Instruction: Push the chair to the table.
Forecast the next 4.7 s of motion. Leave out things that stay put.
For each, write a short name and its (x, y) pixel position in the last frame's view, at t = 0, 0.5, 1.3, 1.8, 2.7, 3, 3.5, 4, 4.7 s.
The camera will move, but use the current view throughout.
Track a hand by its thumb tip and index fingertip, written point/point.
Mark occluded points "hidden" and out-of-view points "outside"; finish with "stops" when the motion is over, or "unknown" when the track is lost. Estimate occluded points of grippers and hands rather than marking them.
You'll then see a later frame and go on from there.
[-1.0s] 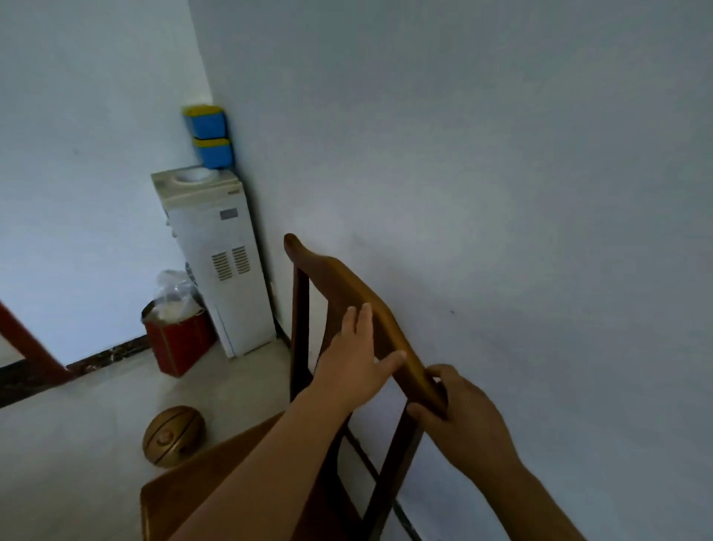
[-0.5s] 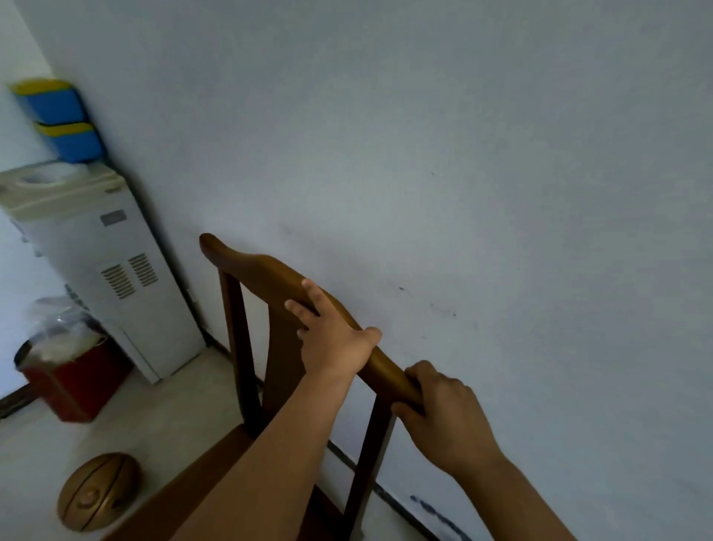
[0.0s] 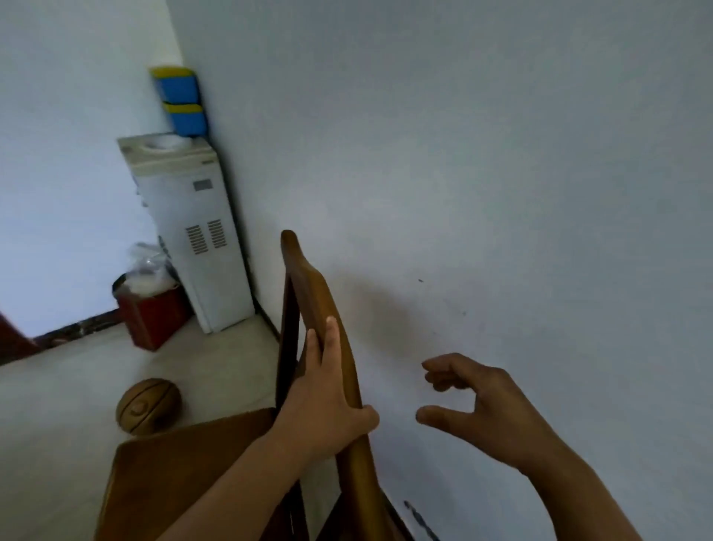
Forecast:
wooden dining chair: (301, 457) outside outside outside outside outside outside outside outside
left hand: (380, 406)/(324, 310) outside/(224, 523) outside unknown
right hand: (413, 419)/(415, 363) (301, 507)/(307, 369) outside outside outside outside outside unknown

